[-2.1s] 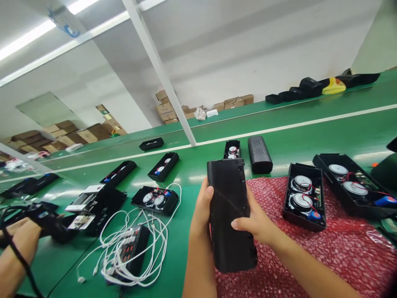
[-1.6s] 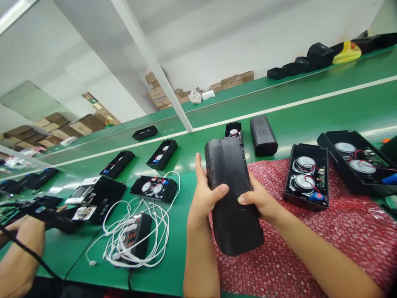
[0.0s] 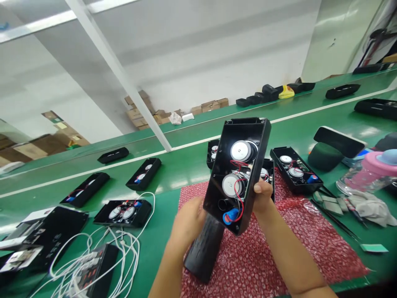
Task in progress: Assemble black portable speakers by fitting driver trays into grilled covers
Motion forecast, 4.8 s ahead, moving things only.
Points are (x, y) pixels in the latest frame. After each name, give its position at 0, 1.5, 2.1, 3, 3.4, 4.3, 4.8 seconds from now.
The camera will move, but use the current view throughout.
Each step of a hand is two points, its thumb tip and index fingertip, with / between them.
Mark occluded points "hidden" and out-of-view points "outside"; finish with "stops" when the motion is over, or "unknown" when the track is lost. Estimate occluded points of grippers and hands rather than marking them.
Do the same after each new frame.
black speaker driver tray: (237, 174) (256, 164) (238, 172) (233, 181) (234, 182) (235, 186) (238, 181)
black grilled speaker cover: hidden (211, 240) (195, 189) (212, 179) (214, 181) (214, 185) (216, 181)
right hand: (249, 184)/(238, 170) (263, 180)/(260, 162) (241, 184)/(243, 156) (231, 189)/(232, 156) (232, 189)/(233, 154) (234, 194)/(234, 153) (236, 192)/(236, 154)

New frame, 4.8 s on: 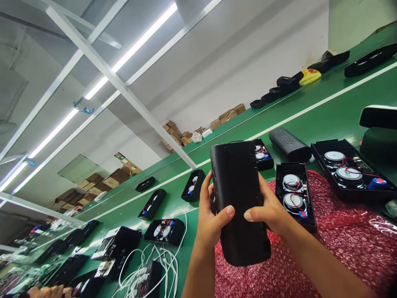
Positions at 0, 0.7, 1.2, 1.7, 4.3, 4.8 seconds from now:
black speaker driver tray: (246, 203) (248, 198) (247, 196) (247, 196) (249, 253) (241, 246)
black grilled speaker cover: (222, 204) (224, 200) (223, 197) (224, 198) (236, 225) (236, 231)
left hand: (231, 208)/(210, 176) (236, 203)/(215, 173) (236, 198)/(215, 171) (238, 198)/(215, 173) (211, 229)/(220, 212) (231, 215)/(230, 203)
right hand: (243, 217)/(242, 171) (247, 209)/(244, 170) (247, 207)/(242, 172) (245, 206)/(241, 172) (234, 217)/(246, 225) (322, 179)/(334, 175)

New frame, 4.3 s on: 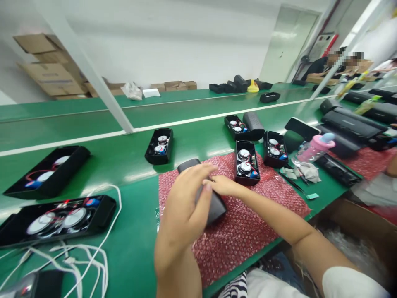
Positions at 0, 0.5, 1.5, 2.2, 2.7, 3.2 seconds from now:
black speaker driver tray: (214, 209) (206, 206) stops
black speaker driver tray: (275, 149) (276, 146) (275, 163) stops
black speaker driver tray: (159, 146) (159, 146) (159, 146) (172, 143) (144, 195) (154, 213)
left hand: (208, 183)/(214, 167) (201, 180)/(196, 170) (208, 177)/(203, 168) (167, 154)/(162, 156) (148, 231)/(138, 236) (154, 240)/(141, 230)
right hand: (204, 181)/(211, 187) (262, 154)/(267, 152) (249, 167)/(252, 160) (245, 172)/(252, 162) stops

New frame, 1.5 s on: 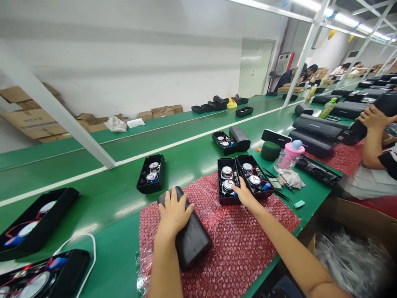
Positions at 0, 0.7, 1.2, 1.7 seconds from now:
black speaker driver tray: (151, 173) (152, 175) (119, 242) (127, 264)
left hand: (190, 205)/(185, 195) (149, 186)/(145, 188) (125, 286)/(112, 297) outside/(109, 291)
right hand: (232, 185)/(236, 176) (229, 191)/(237, 178) stops

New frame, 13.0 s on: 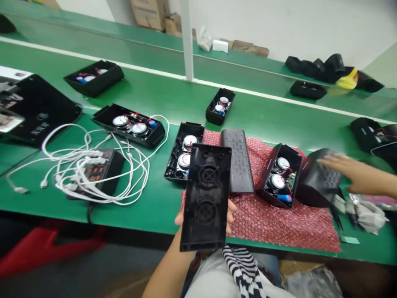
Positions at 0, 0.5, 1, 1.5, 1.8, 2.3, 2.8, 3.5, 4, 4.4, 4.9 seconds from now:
black grilled speaker cover: (238, 160) (238, 160) (238, 160) (238, 160) (238, 160) (238, 160) (238, 160) (242, 161) (240, 162) (241, 164) (222, 172)
black grilled speaker cover: (206, 197) (214, 200) (296, 239) (301, 166) (284, 170) stops
black grilled speaker cover: (320, 175) (320, 173) (328, 173) stops
left hand: (175, 221)/(229, 206) (184, 223)/(238, 209) (295, 253)/(291, 234) (227, 209)/(233, 210) (224, 205)/(228, 206) (224, 203)/(228, 205) (224, 203)/(228, 204) (234, 172)/(223, 155) (239, 168)/(221, 153) (239, 170)/(228, 157) (213, 184)/(214, 176)
right hand: (341, 177)/(326, 163) (328, 165)/(335, 146) outside/(281, 188) (318, 178)/(281, 162) (300, 181)/(268, 168) (290, 177)/(269, 171) (292, 167)/(282, 145) (260, 163)/(262, 167) (264, 166)/(259, 158) (268, 159)/(268, 145) (245, 173)/(245, 154)

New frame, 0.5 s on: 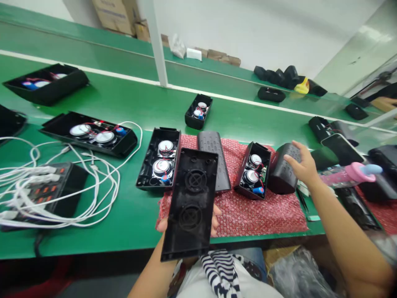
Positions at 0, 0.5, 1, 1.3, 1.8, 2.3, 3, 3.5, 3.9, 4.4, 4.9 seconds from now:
black speaker driver tray: hidden hidden (215, 175) (215, 175) (215, 175) (215, 175) (216, 176) (216, 175) (215, 177) (211, 177) (217, 183)
black grilled speaker cover: (214, 157) (214, 157) (214, 157) (214, 157) (214, 157) (214, 157) (217, 163) (217, 163) (217, 166) (198, 175) (204, 182)
black grilled speaker cover: (190, 204) (264, 227) (270, 162) (257, 168) stops
left hand: (157, 232)/(215, 210) (265, 241)/(264, 225) (207, 212)/(211, 211) (203, 208)/(207, 208) (204, 206)/(207, 207) (204, 205)/(207, 206) (211, 174)/(200, 159) (216, 169)/(200, 157) (216, 171)/(206, 160) (191, 188)/(193, 180) (192, 196)/(203, 180)
right hand: (289, 159)/(292, 142) (336, 262)/(243, 182) (283, 171)/(253, 160) (271, 175)/(244, 167) (263, 173)/(245, 169) (261, 164)/(252, 145) (236, 163)/(239, 166) (239, 165)/(235, 158) (241, 158)/(241, 146) (221, 174)/(221, 156) (224, 169)/(222, 155)

